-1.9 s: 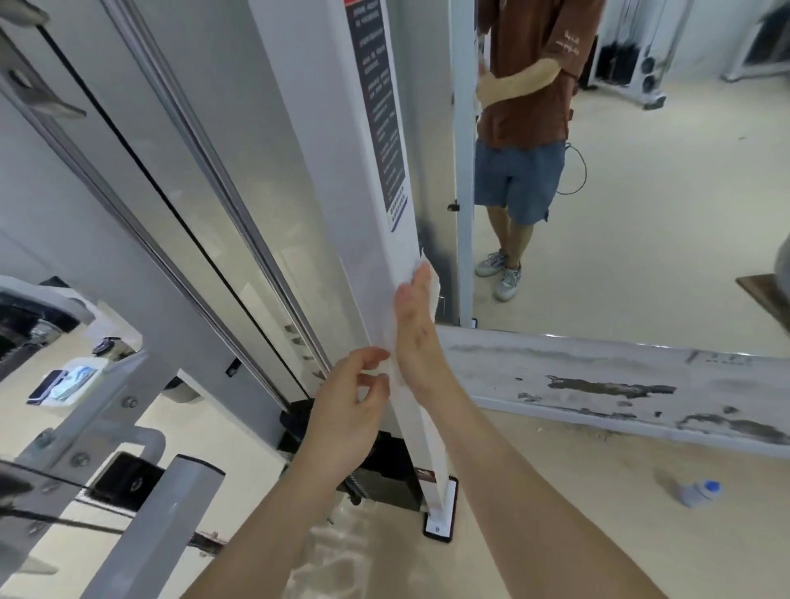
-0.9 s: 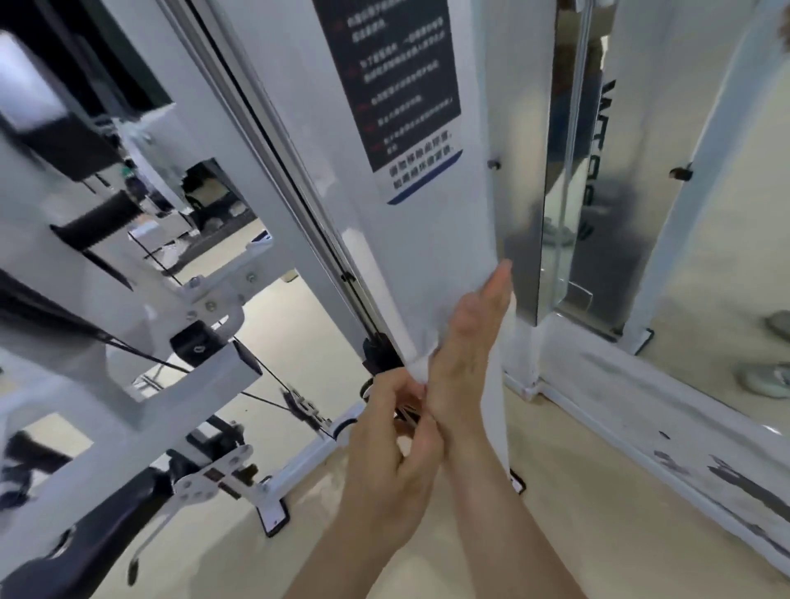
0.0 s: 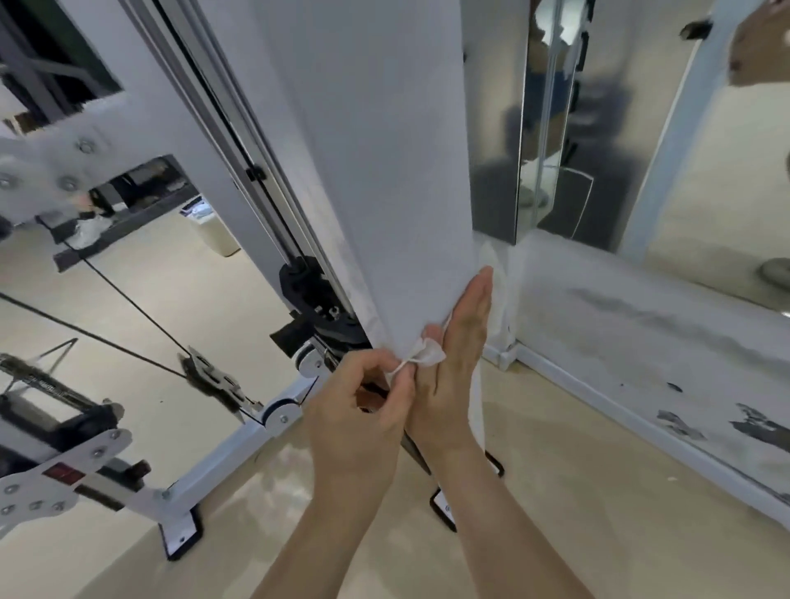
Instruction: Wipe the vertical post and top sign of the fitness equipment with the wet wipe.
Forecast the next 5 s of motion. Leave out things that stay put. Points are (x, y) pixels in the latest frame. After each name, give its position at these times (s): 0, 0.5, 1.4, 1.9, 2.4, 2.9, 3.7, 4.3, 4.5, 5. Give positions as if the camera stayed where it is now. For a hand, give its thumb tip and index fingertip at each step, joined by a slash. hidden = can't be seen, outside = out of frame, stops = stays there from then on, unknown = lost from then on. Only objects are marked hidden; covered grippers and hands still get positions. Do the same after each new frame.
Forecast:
white wet wipe: (430, 350) (459, 448) hidden hidden (476, 485) (493, 525) (468, 575) (454, 536) (445, 541) (461, 527)
left hand: (406, 363)/(407, 365) (443, 452)/(439, 462) unknown
right hand: (428, 317)/(482, 267) (451, 434)/(485, 405) unknown

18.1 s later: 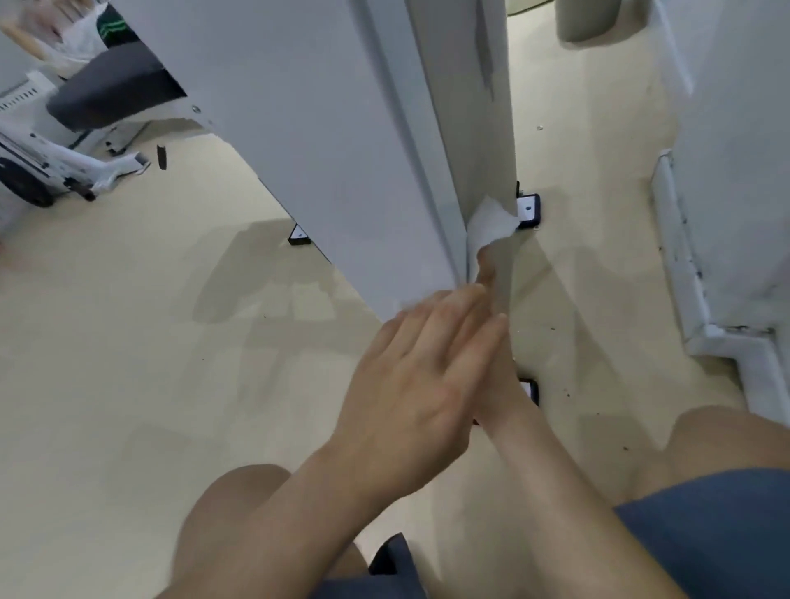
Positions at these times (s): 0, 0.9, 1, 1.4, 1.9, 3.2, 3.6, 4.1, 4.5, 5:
white wet wipe: hidden hidden hidden (513, 365) (514, 389) (503, 426) (514, 421) (515, 400) (541, 448) hidden

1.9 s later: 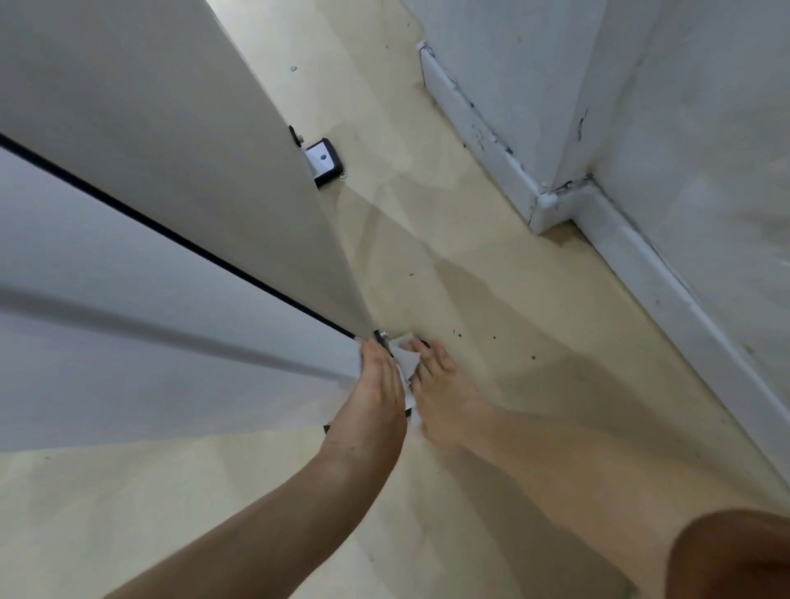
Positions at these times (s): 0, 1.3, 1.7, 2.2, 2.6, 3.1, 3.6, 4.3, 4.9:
white wet wipe: (405, 363) (415, 411) (422, 399) (413, 374) (464, 464) hidden hidden hidden hidden
left hand: (388, 406)/(401, 356) (385, 462)/(411, 405) (402, 464)/(417, 404) (416, 432)/(418, 388) (451, 413)/(470, 382) unknown
right hand: (415, 402)/(404, 352) (418, 471)/(409, 448) (450, 426)/(452, 419) (434, 422)/(430, 398) (436, 438)/(429, 468) unknown

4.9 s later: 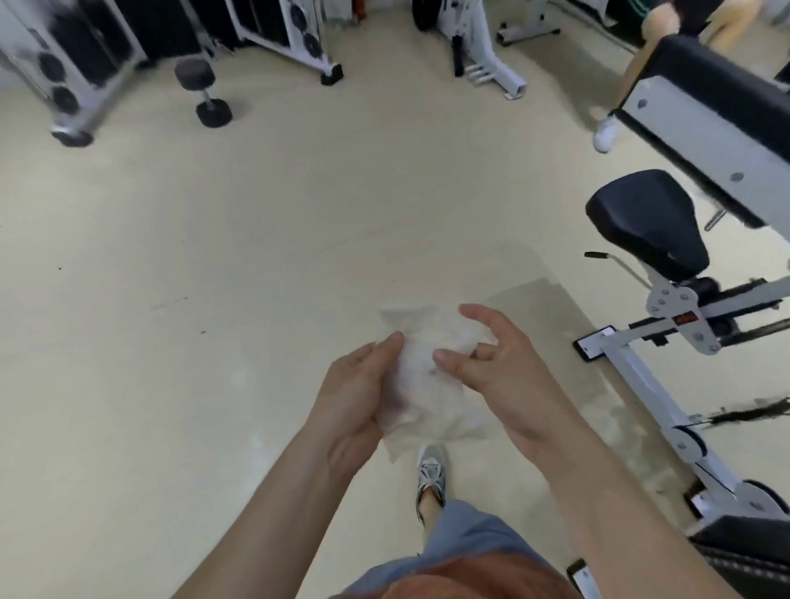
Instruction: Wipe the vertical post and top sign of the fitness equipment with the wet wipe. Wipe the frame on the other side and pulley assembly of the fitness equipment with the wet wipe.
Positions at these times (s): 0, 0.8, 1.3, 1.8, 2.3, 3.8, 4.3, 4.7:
white wet wipe: (431, 377) (343, 64) outside outside outside outside outside outside
left hand: (404, 339)/(413, 354) (331, 45)/(328, 66) outside outside outside outside outside outside
right hand: (430, 361)/(455, 309) (359, 62)/(370, 78) outside outside outside outside outside outside

